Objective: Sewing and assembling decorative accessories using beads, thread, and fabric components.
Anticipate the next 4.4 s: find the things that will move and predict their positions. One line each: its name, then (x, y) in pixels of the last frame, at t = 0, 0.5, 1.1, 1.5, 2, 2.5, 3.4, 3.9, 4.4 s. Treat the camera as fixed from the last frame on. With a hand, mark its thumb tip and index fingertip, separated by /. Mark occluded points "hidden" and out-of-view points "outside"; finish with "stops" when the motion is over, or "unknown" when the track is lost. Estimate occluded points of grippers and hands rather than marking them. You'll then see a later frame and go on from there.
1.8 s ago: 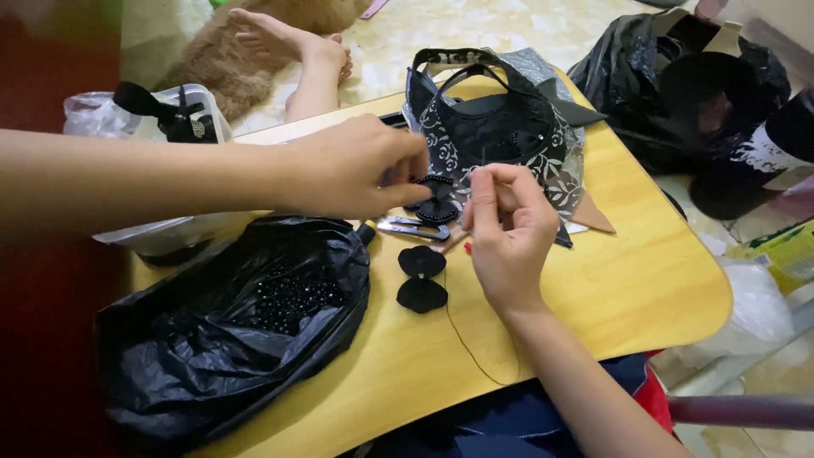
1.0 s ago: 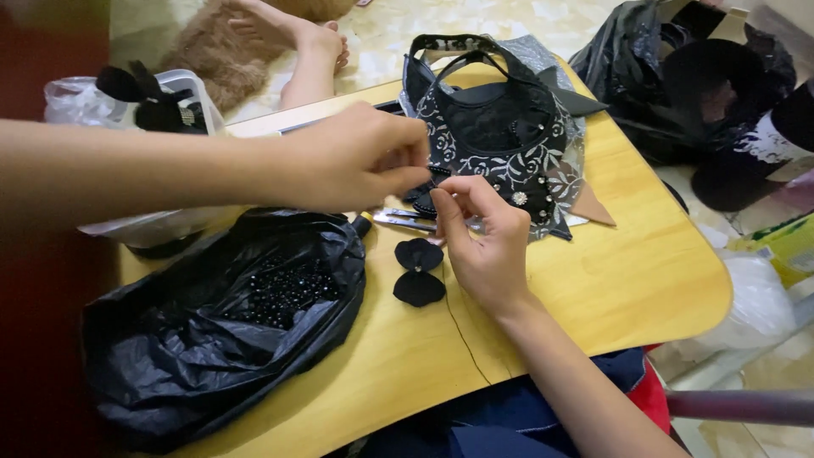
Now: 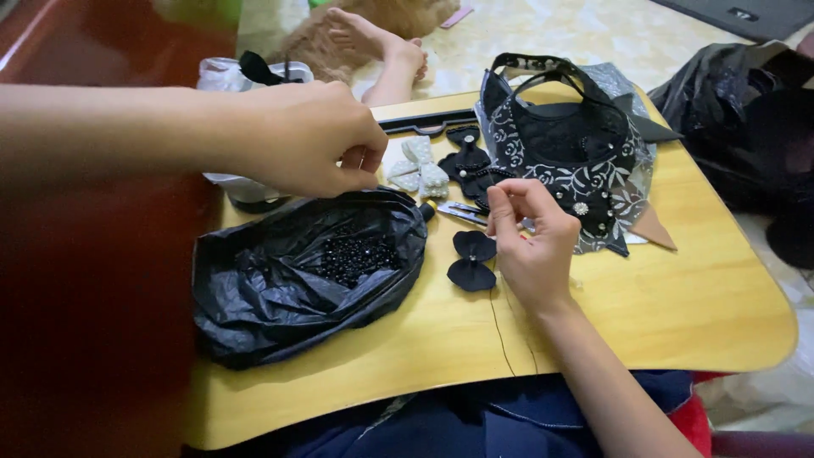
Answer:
sewing needle with black thread: (491, 187) (494, 187) (498, 186) (504, 186) (545, 176) (554, 177) (357, 251) (340, 266) (347, 256)
left hand: (359, 176)/(342, 176) (366, 171)/(356, 173) (371, 175)/(361, 176) (399, 193)/(391, 185) (508, 202)/(501, 202) (487, 163)/(483, 166) (277, 279)/(289, 268) (307, 269)/(305, 267) (326, 262)/(324, 264)
right hand: (490, 194)/(491, 197) (495, 194)/(494, 198) (497, 194)/(495, 198) (504, 188)/(495, 196) (552, 179)/(541, 180) (558, 179)/(545, 182) (361, 248)/(363, 258) (348, 267)/(349, 273) (357, 260)/(354, 268)

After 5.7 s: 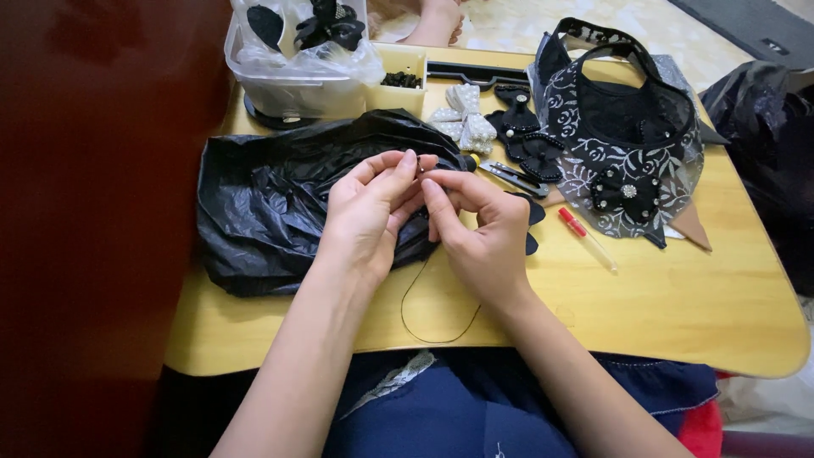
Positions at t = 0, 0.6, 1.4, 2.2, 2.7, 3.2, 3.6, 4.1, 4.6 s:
sewing needle with black thread: (422, 174) (424, 173) (431, 165) (440, 172) (442, 164) (435, 165) stops
small black bead: hidden hidden hidden hidden hidden (407, 141) (430, 151) stops
left hand: (412, 152)/(403, 155) (415, 151)/(405, 155) (414, 164)/(411, 153) (337, 178)/(342, 162) (370, 170)/(356, 167) (403, 142)/(381, 134) (424, 146)/(417, 146) stops
right hand: (423, 187)/(414, 180) (430, 187)/(418, 178) (435, 180)/(425, 188) (442, 176)/(439, 178) (443, 174)/(437, 168) (439, 178)/(432, 169) stops

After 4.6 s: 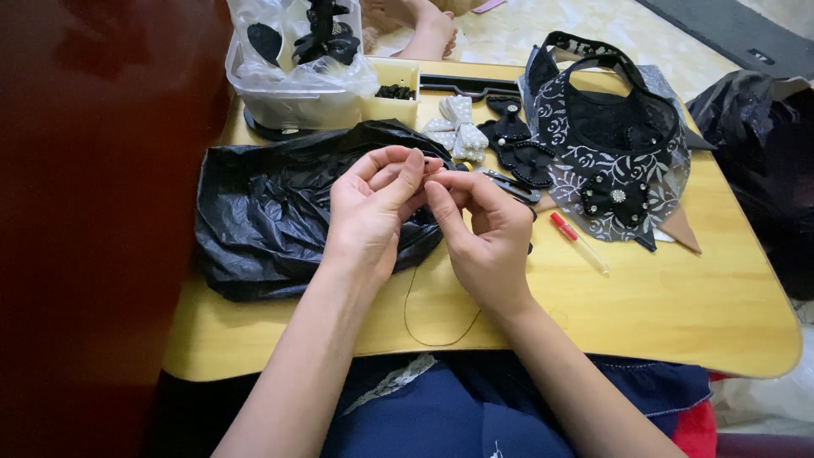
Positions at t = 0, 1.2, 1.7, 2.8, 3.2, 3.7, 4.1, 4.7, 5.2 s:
left hand: (417, 152)/(411, 152) (292, 169)/(298, 152) (342, 182)/(341, 171) (413, 158)/(400, 159) (415, 150)/(408, 157) (417, 152)/(407, 154) (417, 152)/(405, 156) (421, 157)/(405, 159) (452, 183)/(430, 164)
right hand: (427, 185)/(425, 179) (432, 186)/(430, 165) (425, 184)/(426, 174) (436, 179)/(431, 170) (428, 185)/(426, 177) (429, 187)/(425, 177) (428, 185)/(424, 176) (431, 184)/(427, 176) (452, 173)/(440, 162)

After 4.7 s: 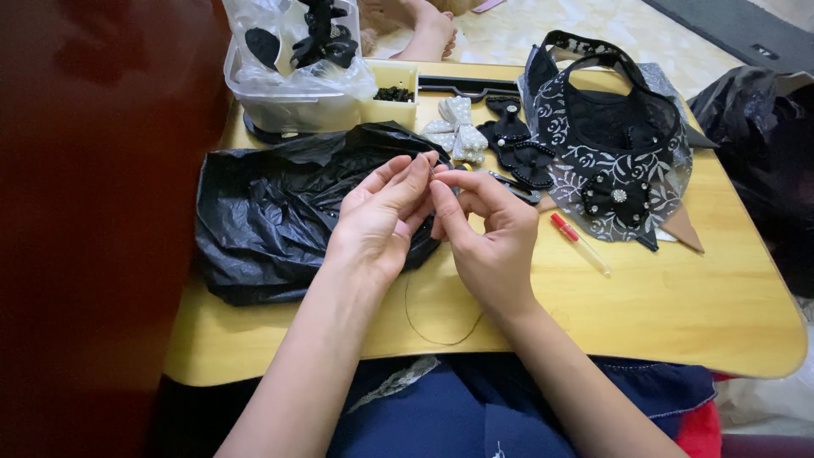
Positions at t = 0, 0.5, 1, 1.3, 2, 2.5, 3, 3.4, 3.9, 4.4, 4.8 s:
black fabric bow with center rhinestone: hidden hidden (425, 297) (281, 204) (393, 249) (419, 195) (427, 175) (443, 176) (453, 205) (457, 224) (462, 219)
sewing needle with black thread: (431, 174) (440, 168) (598, 132) (629, 140) (414, 187) (450, 179) (454, 169) (453, 165) (468, 179) (462, 172) (472, 174)
left hand: (422, 157)/(406, 159) (454, 183)/(431, 164) (360, 169)/(386, 132) (299, 148)/(319, 118) (411, 212)/(418, 185) (431, 202)/(443, 190) (441, 191)/(459, 131) (451, 191)/(458, 155) (437, 192)/(446, 184) (453, 192)/(457, 188) (460, 190)/(459, 181)
right hand: (432, 185)/(428, 177) (453, 173)/(440, 163) (613, 127)/(597, 145) (642, 137)/(634, 152) (421, 190)/(437, 221) (464, 183)/(457, 204) (456, 178)/(453, 193) (468, 173)/(467, 194) (479, 183)/(474, 192) (474, 177)/(466, 173) (484, 179)/(479, 181)

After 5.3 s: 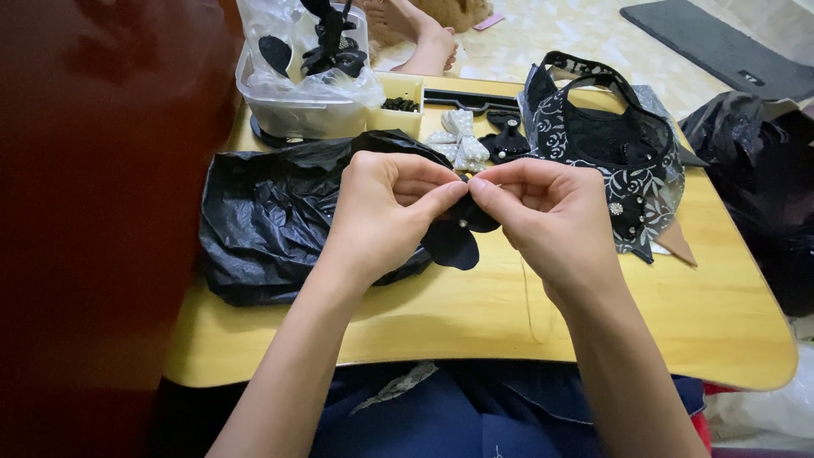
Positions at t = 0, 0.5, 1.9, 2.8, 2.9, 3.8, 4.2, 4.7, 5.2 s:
black fabric bow with center rhinestone: (460, 225) (468, 225) (311, 167) (279, 166) (282, 167) (266, 192) stops
sewing needle with black thread: (469, 182) (469, 179) (573, 145) (665, 180) (653, 178) (547, 163) (544, 163) (545, 167) (420, 196)
left hand: (459, 193)/(458, 191) (470, 201)/(462, 190) (298, 146)/(297, 145) (272, 178)/(272, 182) (280, 180)/(279, 176) (353, 179)/(350, 176) (344, 174)/(346, 175) (346, 186)/(337, 188) (360, 170)/(351, 171)
right hand: (481, 188)/(476, 187) (480, 183)/(473, 180) (584, 148)/(575, 162) (700, 164)/(680, 180) (675, 163)/(651, 162) (551, 164)/(545, 170) (547, 166)/(540, 175) (543, 170)/(537, 179) (427, 198)/(425, 189)

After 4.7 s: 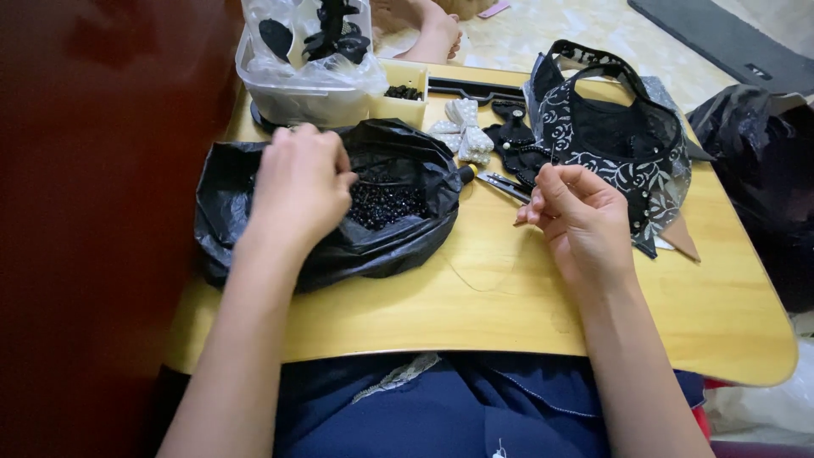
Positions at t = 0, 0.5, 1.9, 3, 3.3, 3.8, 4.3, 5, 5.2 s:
sewing needle with black thread: (551, 162) (423, 190) (444, 173) (423, 190) (427, 188) (426, 189) (418, 185) stops
small shiny bead: hidden hidden hidden hidden (378, 144) (378, 156) (411, 165) (417, 173) (418, 172)
left hand: (346, 178)/(337, 181) (360, 162)/(351, 164) (370, 142)/(366, 146) (387, 181)/(385, 183) (377, 142)/(387, 150) (378, 155)/(380, 160) (408, 166)/(397, 154) (416, 175)/(403, 158) (415, 175)/(404, 156)
right hand: (548, 165)/(542, 174) (429, 193)/(428, 183) (455, 179)/(441, 173) (436, 201)/(421, 193) (439, 200)/(425, 193) (439, 201)/(424, 193) (430, 200)/(415, 190) stops

